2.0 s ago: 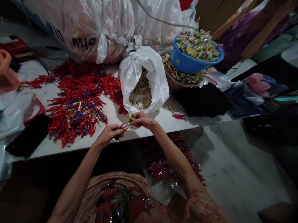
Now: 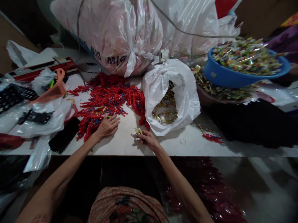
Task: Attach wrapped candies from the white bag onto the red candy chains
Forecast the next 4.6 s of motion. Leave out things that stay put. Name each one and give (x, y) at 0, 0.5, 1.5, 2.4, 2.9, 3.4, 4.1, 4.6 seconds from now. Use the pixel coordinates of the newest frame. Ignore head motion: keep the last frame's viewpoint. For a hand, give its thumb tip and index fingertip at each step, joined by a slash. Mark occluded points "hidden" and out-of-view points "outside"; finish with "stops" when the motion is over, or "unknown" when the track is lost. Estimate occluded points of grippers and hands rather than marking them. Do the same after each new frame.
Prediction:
red candy chain: hidden hidden (125, 147) (128, 143) (119, 123) stops
red candy chain: hidden hidden hidden hidden hidden (124, 115) (126, 139) (125, 140)
handful of wrapped candies: (138, 133) (141, 134) (138, 133) (140, 133) (140, 136) (141, 138) (136, 138) (135, 140)
right hand: (136, 134)/(138, 134) (139, 135)/(140, 134) (135, 137)/(136, 131) (132, 136)/(135, 136) (138, 132)/(136, 133) (142, 136)/(141, 135) (137, 137)/(136, 135) (135, 140)/(136, 137)

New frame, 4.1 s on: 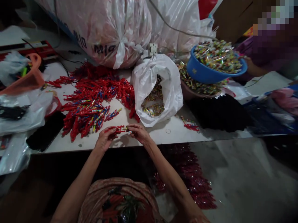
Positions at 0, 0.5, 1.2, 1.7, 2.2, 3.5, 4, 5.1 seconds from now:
red candy chain: (117, 131) (117, 132) (109, 132) (103, 132) (103, 132) hidden hidden hidden
red candy chain: hidden hidden hidden (120, 109) (125, 135) hidden hidden hidden
red candy chain: hidden hidden hidden (130, 118) (130, 118) (125, 121) (125, 133) (119, 133)
handful of wrapped candies: (127, 129) (127, 131) (128, 131) (136, 132) (130, 131) hidden hidden hidden
wrapped candy: hidden hidden hidden hidden hidden (148, 109) (135, 126) (123, 130)
left hand: (117, 129)/(114, 127) (117, 129)/(115, 129) (127, 111)/(127, 111) (124, 111)/(123, 113) (129, 136)/(128, 138) (129, 124)/(127, 124) (128, 132)/(127, 133) (121, 133)/(121, 133)
right hand: (128, 128)/(127, 126) (127, 131)/(127, 129) (128, 131)/(128, 130) (135, 131)/(135, 130) (132, 133)/(132, 130) (150, 109)/(149, 107) (135, 126)/(137, 117) (125, 127)/(123, 123)

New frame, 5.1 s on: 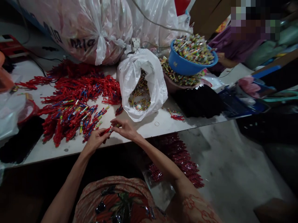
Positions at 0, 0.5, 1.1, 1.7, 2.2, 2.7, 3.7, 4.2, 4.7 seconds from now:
red candy chain: (119, 110) (118, 113) (116, 116) (117, 125) hidden hidden hidden hidden hidden
handful of wrapped candies: hidden (133, 104) (135, 108) (127, 116) (127, 123) (126, 128) (118, 124) (121, 125) (120, 123)
left hand: (110, 131)/(110, 131) (118, 110)/(120, 109) (121, 117)/(119, 117) (120, 124)/(119, 124) (94, 118)/(91, 114) (114, 102)/(117, 99) (106, 121)/(103, 122) (108, 121)/(105, 123) (98, 99)/(99, 92)
right hand: (113, 125)/(111, 121) (135, 106)/(135, 105) (131, 109)/(132, 113) (126, 118)/(126, 117) (128, 120)/(128, 122) (127, 126)/(127, 127) (119, 121)/(120, 122) (116, 126)/(117, 125) (118, 125)/(116, 121)

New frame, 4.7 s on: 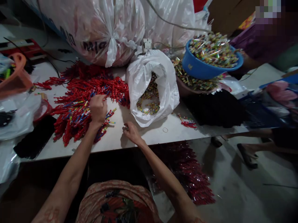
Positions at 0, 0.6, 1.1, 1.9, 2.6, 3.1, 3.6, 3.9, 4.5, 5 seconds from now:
red candy chain: hidden (114, 101) (113, 130) (112, 139) (115, 141) hidden hidden hidden hidden hidden
red candy chain: hidden hidden hidden hidden hidden hidden (115, 133) (116, 130) (116, 132) (106, 130)
handful of wrapped candies: (126, 126) (132, 129) (128, 124) (122, 131) (121, 140) hidden hidden hidden hidden hidden
few wrapped candies: hidden hidden hidden hidden hidden hidden (145, 101) (133, 126) (129, 130) (122, 128)
left hand: (105, 102)/(107, 95) (119, 103)/(117, 101) (116, 129)/(113, 127) (118, 138)/(116, 138) (120, 144)/(118, 145) (92, 115)/(92, 114) (118, 128)/(116, 128) (117, 124)/(116, 124) (117, 128)/(115, 127) (107, 125)/(106, 125)
right hand: (124, 129)/(122, 124) (130, 128)/(129, 125) (129, 120)/(133, 119) (123, 128)/(124, 130) (123, 138)/(122, 137) (140, 106)/(138, 105) (141, 105)/(141, 107) (130, 128)/(130, 127) (124, 134)/(123, 131) (118, 129)/(117, 128)

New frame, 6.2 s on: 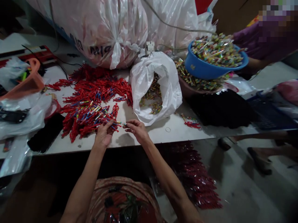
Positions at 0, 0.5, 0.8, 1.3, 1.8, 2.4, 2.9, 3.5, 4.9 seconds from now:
red candy chain: (120, 99) (120, 99) (120, 99) (120, 99) (120, 99) (117, 100) (116, 122) (118, 129) hidden
wrapped candy: hidden hidden hidden hidden hidden (145, 106) (126, 118) (124, 123) hidden
left hand: (115, 120)/(111, 120) (116, 122)/(112, 123) (116, 122)/(113, 124) (113, 122)/(109, 124) (108, 107)/(107, 103) (116, 103)/(114, 100) (118, 120)/(115, 118) (123, 125)/(121, 131) unknown
right hand: (126, 124)/(127, 124) (122, 128)/(123, 125) (123, 128)/(123, 125) (117, 126)/(119, 122) (144, 106)/(144, 105) (143, 108)/(143, 109) (125, 119)/(125, 118) (125, 119)/(127, 123) (151, 106)/(149, 102)

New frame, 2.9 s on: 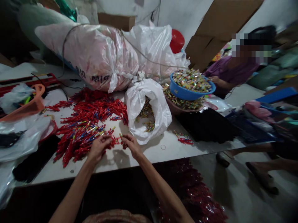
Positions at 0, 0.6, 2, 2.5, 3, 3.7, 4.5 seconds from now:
red candy chain: (112, 141) (114, 148) hidden hidden hidden hidden hidden
red candy chain: hidden hidden hidden hidden (116, 117) (127, 147) hidden
wrapped candy: hidden hidden hidden hidden (140, 122) (131, 145) hidden
left hand: (113, 138)/(111, 137) (118, 144)/(116, 150) unknown
right hand: (120, 137)/(120, 137) (120, 138)/(122, 142) (145, 124)/(142, 120) (144, 127)/(143, 127) (139, 123)/(139, 123) (131, 142)/(131, 142) (137, 124)/(135, 122)

